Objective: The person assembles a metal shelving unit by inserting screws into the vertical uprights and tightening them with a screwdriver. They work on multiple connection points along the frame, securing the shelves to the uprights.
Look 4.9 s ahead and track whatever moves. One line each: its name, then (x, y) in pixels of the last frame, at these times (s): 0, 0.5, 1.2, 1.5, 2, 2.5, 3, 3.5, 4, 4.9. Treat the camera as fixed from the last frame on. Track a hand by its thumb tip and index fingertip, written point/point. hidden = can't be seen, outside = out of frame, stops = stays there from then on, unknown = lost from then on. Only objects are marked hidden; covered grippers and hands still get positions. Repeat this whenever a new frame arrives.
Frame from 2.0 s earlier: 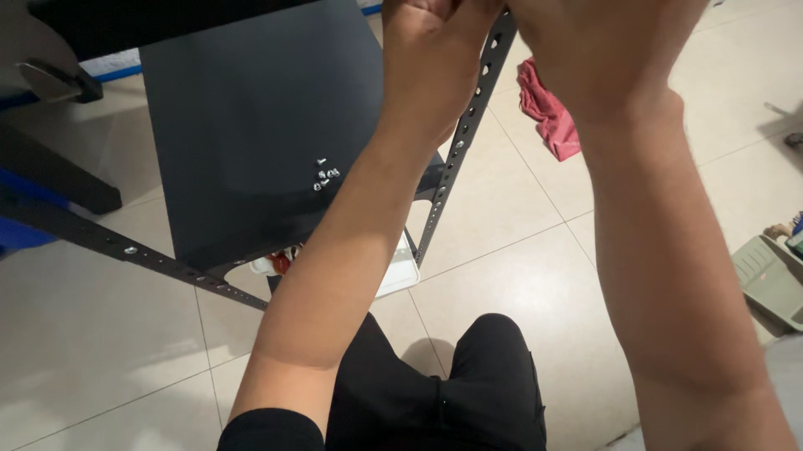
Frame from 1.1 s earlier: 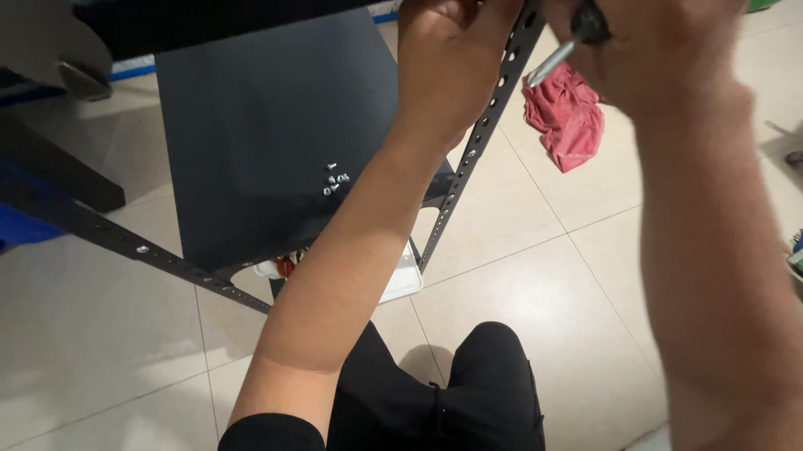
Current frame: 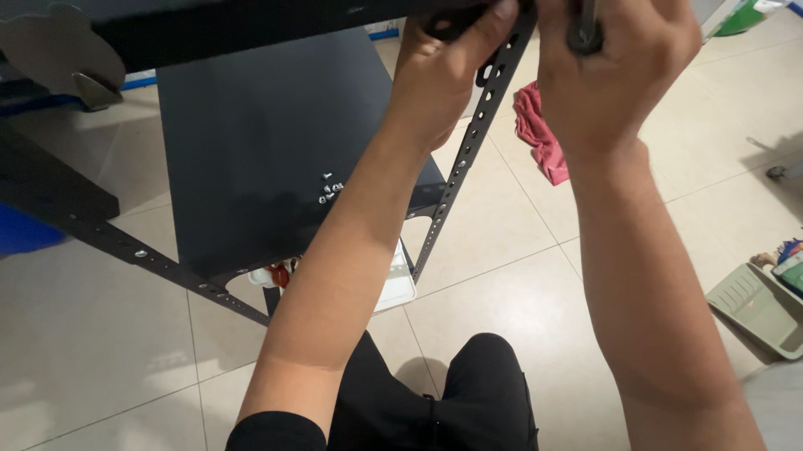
black-handled screwdriver: (585, 28) (537, 90) (492, 149) (522, 189) (490, 238) (495, 200) (473, 165) (481, 173) (420, 233) (241, 308)
black corner bracket: (469, 28) (471, 22) (418, 126) (432, 187) (386, 250) (195, 125) (166, 95) (181, 93) outside (62, 204)
left hand: (511, 10)/(514, 13) (522, 1)/(512, 47) (435, 108)/(443, 90) (406, 161)/(411, 142) (360, 202)/(384, 217) (204, 62)/(236, 92) (175, 13)/(221, 102) (202, 27)/(249, 113) (16, 216)/outside (112, 202)/(55, 172)

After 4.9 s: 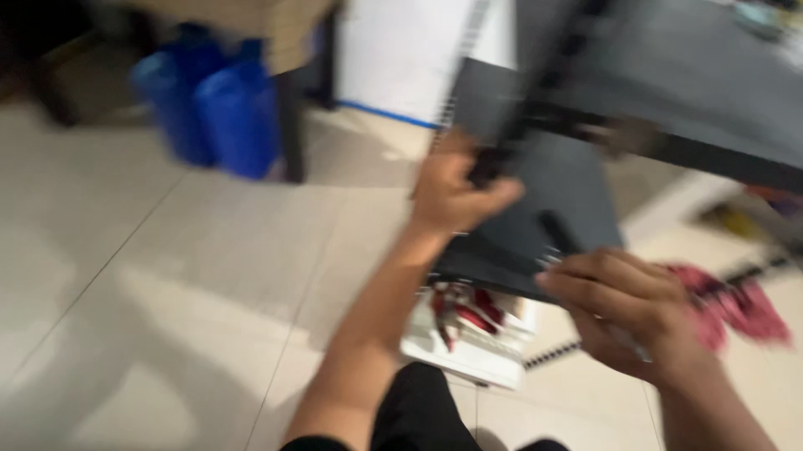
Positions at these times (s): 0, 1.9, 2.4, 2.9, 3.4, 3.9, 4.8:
black-handled screwdriver: (590, 282) hidden outside outside outside outside (526, 444)
black corner bracket: (481, 169) (425, 174) (421, 171) (429, 170) (467, 163) (488, 154) (491, 417)
black metal shelving unit: (540, 200) (521, 212) (518, 203) (516, 208) (533, 218) (535, 220) (512, 207)
left hand: (510, 182)/(493, 152) (456, 177)/(441, 175) (448, 170)/(438, 166) (452, 168)/(442, 154) (487, 139)/(512, 88) (509, 129)/(550, 68) (485, 386)/(502, 404)

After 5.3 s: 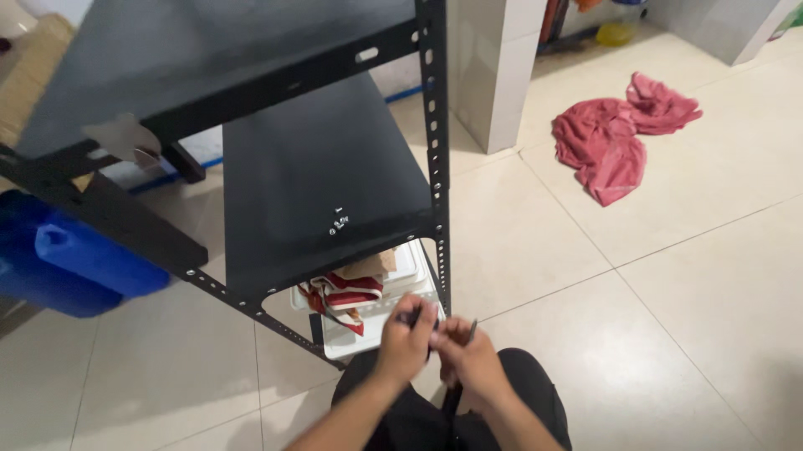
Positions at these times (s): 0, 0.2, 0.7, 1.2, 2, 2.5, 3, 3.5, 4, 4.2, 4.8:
black-handled screwdriver: (458, 370) (477, 306) (453, 252) (401, 192) (435, 211) (457, 235) (484, 136) (479, 109) (439, 181) (421, 205) (409, 213)
black corner bracket: (417, 321) (408, 260) (236, 293) (255, 279) (255, 267) (403, 193) (425, 75) (418, 62) (376, 159) (372, 159) (381, 175)
left hand: (431, 303)/(430, 315) (417, 236)/(416, 260) (240, 261)/(254, 283) (257, 259)/(267, 277) (259, 243)/(273, 257) (395, 176)/(412, 183) (395, 218)/(408, 211) (381, 169)/(385, 166) (371, 160)/(389, 175) (368, 165)/(388, 173) (376, 181)/(390, 191)
right hand: (432, 332)/(436, 331) (482, 262)/(466, 288) (413, 266)/(416, 258) (416, 188)/(392, 188) (427, 216)/(423, 208) (440, 215)/(433, 213) (445, 109)/(455, 95) (431, 85)/(445, 85) (404, 178)/(415, 171) (394, 193)/(397, 182) (390, 196)/(386, 180)

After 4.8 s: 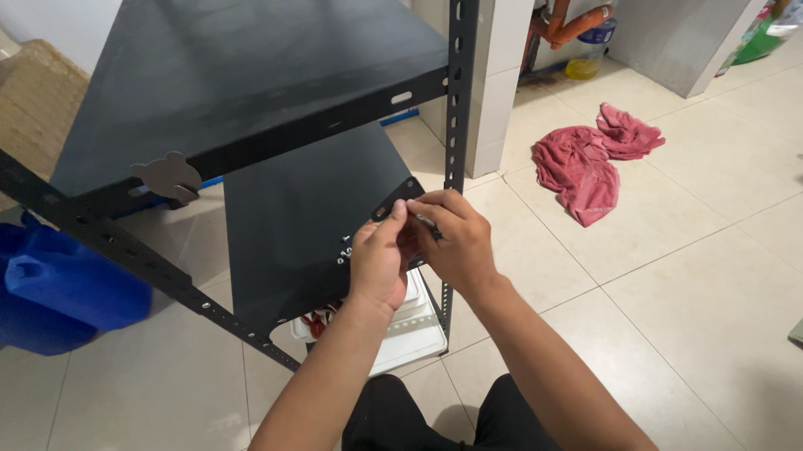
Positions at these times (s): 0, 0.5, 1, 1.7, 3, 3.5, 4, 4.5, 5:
black-handled screwdriver: (433, 232) (522, 128) (527, 105) (543, 133) (512, 93) (490, 136) (488, 161) (485, 152) (512, 118)
black corner bracket: (403, 198) (411, 125) (451, 116) (454, 92) (447, 92) (443, 100) (449, 99) (455, 98) (455, 98)
small silver screw: (406, 204) (437, 150) (474, 81) (518, 88) hidden hidden hidden hidden hidden
left hand: (398, 203)/(412, 212) (399, 116)/(406, 107) (447, 94)/(451, 77) (454, 96)/(460, 82) (436, 101)/(443, 83) (428, 115)/(429, 100) (372, 164)/(376, 158) (338, 258)/(335, 255) (442, 81)/(446, 83)
right hand: (414, 216)/(411, 202) (483, 105)/(490, 97) (485, 80)/(485, 77) (530, 90)/(528, 89) (463, 66)/(482, 70) (463, 74)/(467, 95) (471, 87)/(474, 99) (459, 78)/(465, 101) (478, 71)/(476, 84)

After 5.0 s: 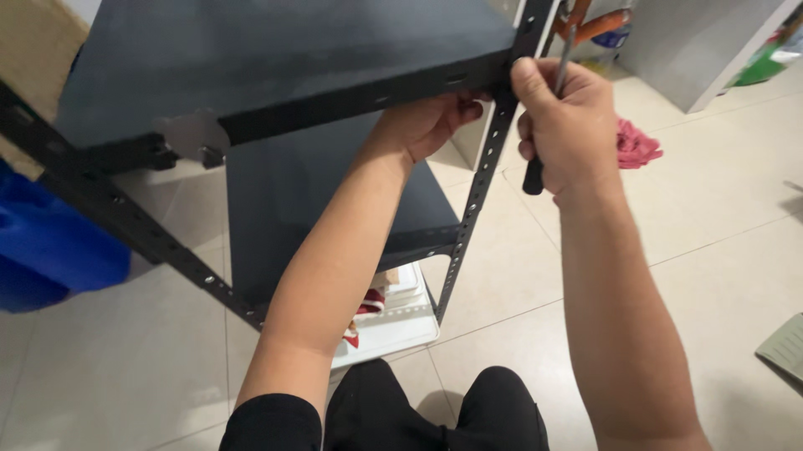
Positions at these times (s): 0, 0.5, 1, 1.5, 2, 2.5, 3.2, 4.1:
black-handled screwdriver: (551, 115) (556, 111) (556, 108) (558, 113) (557, 115) (558, 121) (559, 126) (551, 137)
left hand: (475, 68)/(478, 71) (486, 59)/(483, 71) (480, 54)/(481, 73) (484, 55)/(485, 71) (487, 62)/(492, 78) (492, 72)/(494, 90) (498, 83)/(482, 105) (494, 72)/(484, 94)
right hand: (521, 61)/(515, 75) (522, 61)/(519, 78) (521, 56)/(522, 73) (523, 57)/(527, 76) (524, 59)/(526, 81) (524, 60)/(526, 82) (526, 70)/(528, 93) (522, 71)/(524, 100)

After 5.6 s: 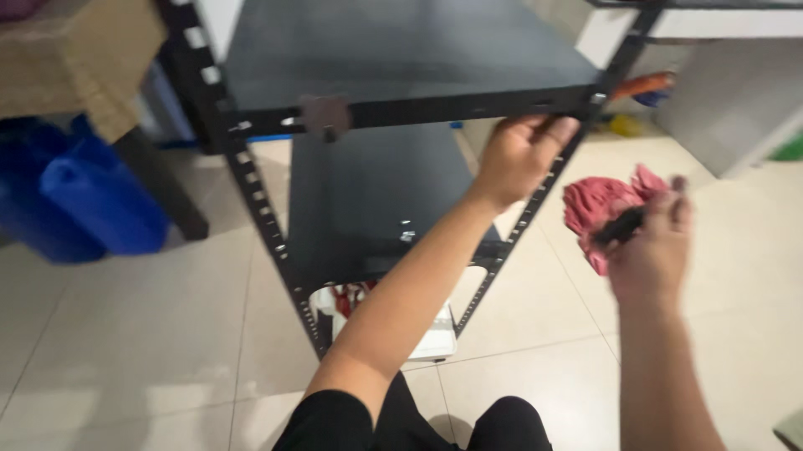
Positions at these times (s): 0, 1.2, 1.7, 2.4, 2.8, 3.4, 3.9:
black-handled screwdriver: (630, 222) (622, 157) (623, 156) (634, 147) (640, 146) (631, 147) (621, 158)
small silver screw: (598, 98) (582, 103) (584, 101) (587, 100) (589, 103) (586, 105) hidden
left hand: (573, 127)/(581, 119) (572, 132)/(567, 141) (573, 131)/(567, 140) (573, 130)/(569, 132) (575, 131)/(573, 133) (569, 135)/(563, 134) (535, 156)/(547, 139)
right hand: (659, 192)/(658, 173) (624, 180)/(626, 149) (628, 180)/(628, 141) (636, 161)/(659, 132) (643, 144)/(667, 126) (648, 173)/(666, 162) (622, 178)/(653, 175)

